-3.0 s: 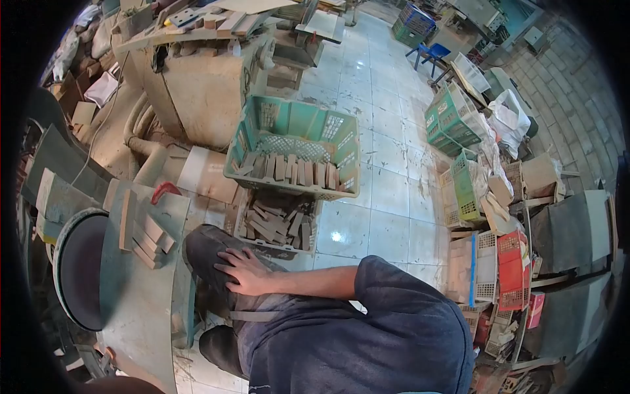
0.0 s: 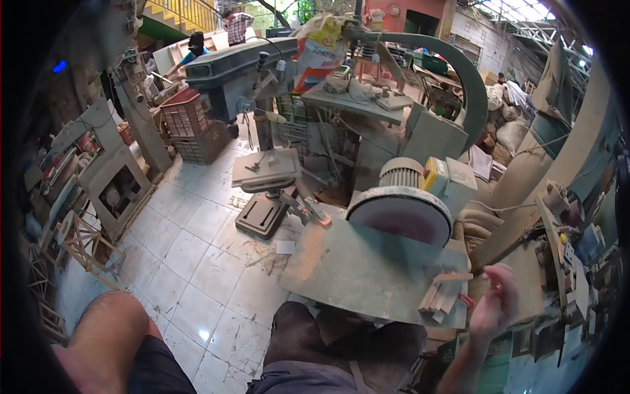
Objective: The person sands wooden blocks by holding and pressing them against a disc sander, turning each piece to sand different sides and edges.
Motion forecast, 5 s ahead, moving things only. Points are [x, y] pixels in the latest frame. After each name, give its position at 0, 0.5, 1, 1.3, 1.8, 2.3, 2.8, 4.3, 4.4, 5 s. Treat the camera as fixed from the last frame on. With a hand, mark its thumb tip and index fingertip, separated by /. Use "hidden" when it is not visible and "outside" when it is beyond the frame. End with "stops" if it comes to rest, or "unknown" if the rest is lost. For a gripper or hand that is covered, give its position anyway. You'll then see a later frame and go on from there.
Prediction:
rectangular wooden block: [453, 278] [453, 278] [449, 276] [448, 277] [390, 268] [383, 270] [380, 266] [381, 234] stops

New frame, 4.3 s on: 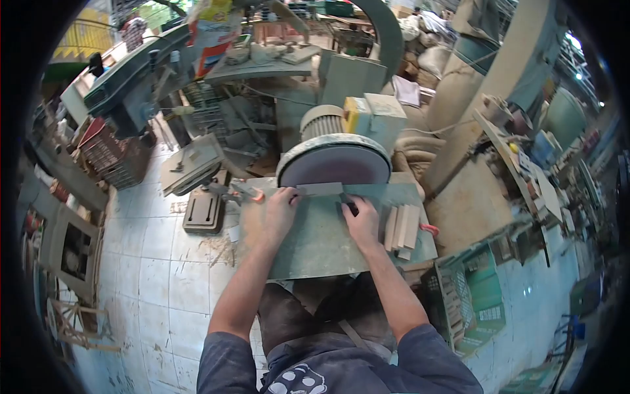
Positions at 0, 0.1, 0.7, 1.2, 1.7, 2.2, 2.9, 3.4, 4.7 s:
rectangular wooden block: [319, 189] [319, 189] [320, 189] [321, 189] [323, 189] [318, 189] [317, 203] [322, 204] [325, 190]
left hand: [298, 197]/[297, 193] [298, 197]/[296, 193] [298, 197]/[296, 193] [299, 196]/[296, 193] [301, 196]/[298, 194] [296, 196]/[293, 194] [294, 201]/[294, 198] [309, 204]/[314, 195] [304, 198]/[303, 193]
right hand: [345, 205]/[348, 195] [353, 211]/[356, 203] [341, 196]/[341, 187] [341, 193]/[340, 187] [343, 193]/[342, 188] [339, 193]/[338, 189] [330, 221]/[337, 209] [316, 230]/[321, 208] [346, 195]/[344, 189]

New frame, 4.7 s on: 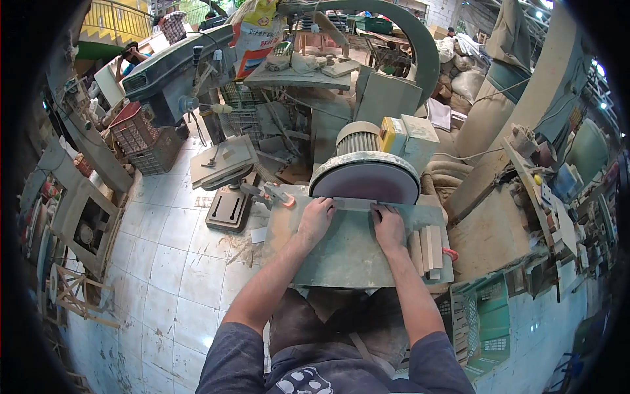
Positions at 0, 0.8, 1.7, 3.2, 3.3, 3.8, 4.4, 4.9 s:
rectangular wooden block: [354, 204] [352, 203] [345, 203] [345, 217] [345, 217] [350, 223] [354, 203] [353, 202]
left hand: [334, 210]/[333, 204] [331, 208]/[330, 204] [326, 207]/[325, 204] [334, 212]/[340, 206] [335, 213]/[339, 207] [340, 233]/[341, 219] [337, 209]/[334, 204] [336, 208]/[333, 205]
right hand: [375, 211]/[374, 205] [371, 208]/[371, 205] [366, 208]/[367, 205] [339, 241]/[347, 221] [339, 241]/[347, 221] [364, 228]/[363, 216] [374, 211]/[373, 204] [373, 209]/[372, 203]

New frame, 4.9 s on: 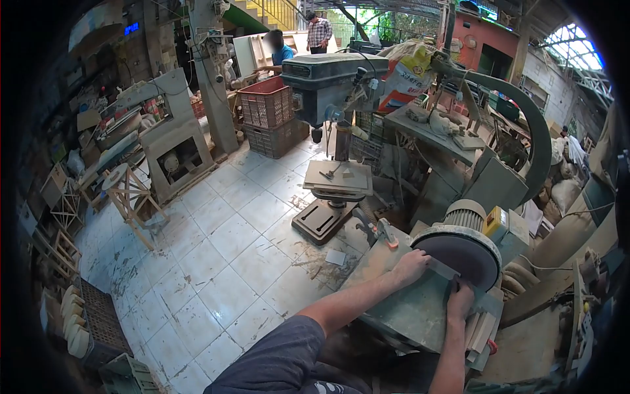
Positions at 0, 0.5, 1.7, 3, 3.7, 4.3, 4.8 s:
rectangular wooden block: [443, 268] [441, 268] [437, 277] [442, 268] [431, 281] stops
right hand: [455, 281]/[457, 276] [454, 280]/[456, 276] [450, 285]/[453, 283] [453, 280]/[455, 275] [431, 300]/[441, 291] [419, 295]/[433, 281] [419, 295]/[431, 281]

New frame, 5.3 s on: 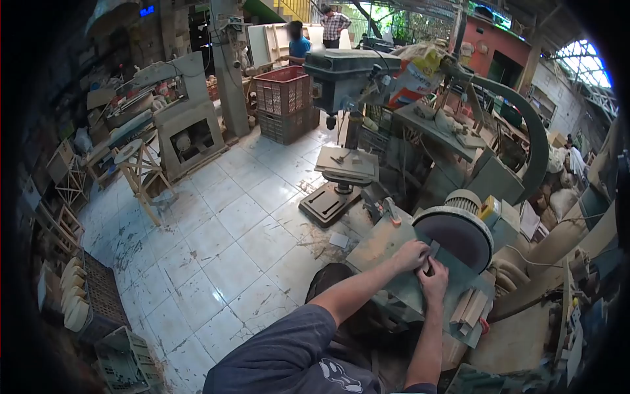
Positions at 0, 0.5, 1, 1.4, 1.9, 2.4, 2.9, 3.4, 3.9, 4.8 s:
rectangular wooden block: [431, 255] [432, 275] [424, 269] [423, 269] [425, 269] [430, 264] [434, 256] stops
left hand: [427, 255]/[429, 251] [418, 283]/[431, 266] [419, 263]/[422, 255] [420, 264]/[423, 258] [420, 267]/[426, 259] [427, 261]/[430, 254] [430, 255]/[433, 248] [429, 250]/[432, 244] [429, 250]/[431, 244] [425, 246]/[421, 242]
right hand: [420, 268]/[430, 258] [433, 283]/[436, 266] [421, 286]/[428, 272] [412, 288]/[425, 273] [412, 287]/[426, 271] [416, 280]/[430, 267] [421, 272]/[434, 258] [419, 269]/[432, 255] [419, 267]/[432, 253] [445, 266]/[448, 267]

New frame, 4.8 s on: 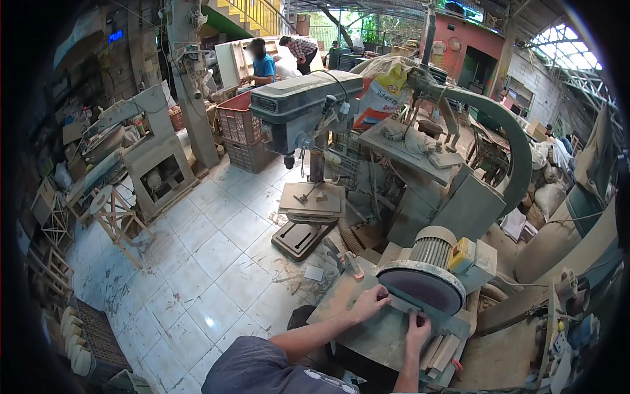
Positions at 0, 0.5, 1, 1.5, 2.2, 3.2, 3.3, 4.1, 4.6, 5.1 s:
rectangular wooden block: [402, 305] [405, 299] [403, 295] [393, 310] [399, 303] [408, 297] [407, 296] [392, 292] [410, 316] outside
left hand: [389, 300]/[386, 295] [390, 298]/[391, 292] [386, 294]/[387, 289] [381, 308]/[379, 304] [394, 299]/[397, 296] [390, 296]/[392, 291] [390, 295]/[392, 290] [378, 288]/[378, 282] [390, 305]/[395, 296] [391, 318]/[393, 318]
right hand: [413, 315]/[417, 314] [418, 311]/[421, 305] [414, 308]/[417, 302] [396, 311]/[406, 305] [387, 314]/[398, 299] [419, 310]/[422, 305] [420, 309]/[422, 304] [404, 307]/[407, 300] [424, 336]/[432, 327] outside

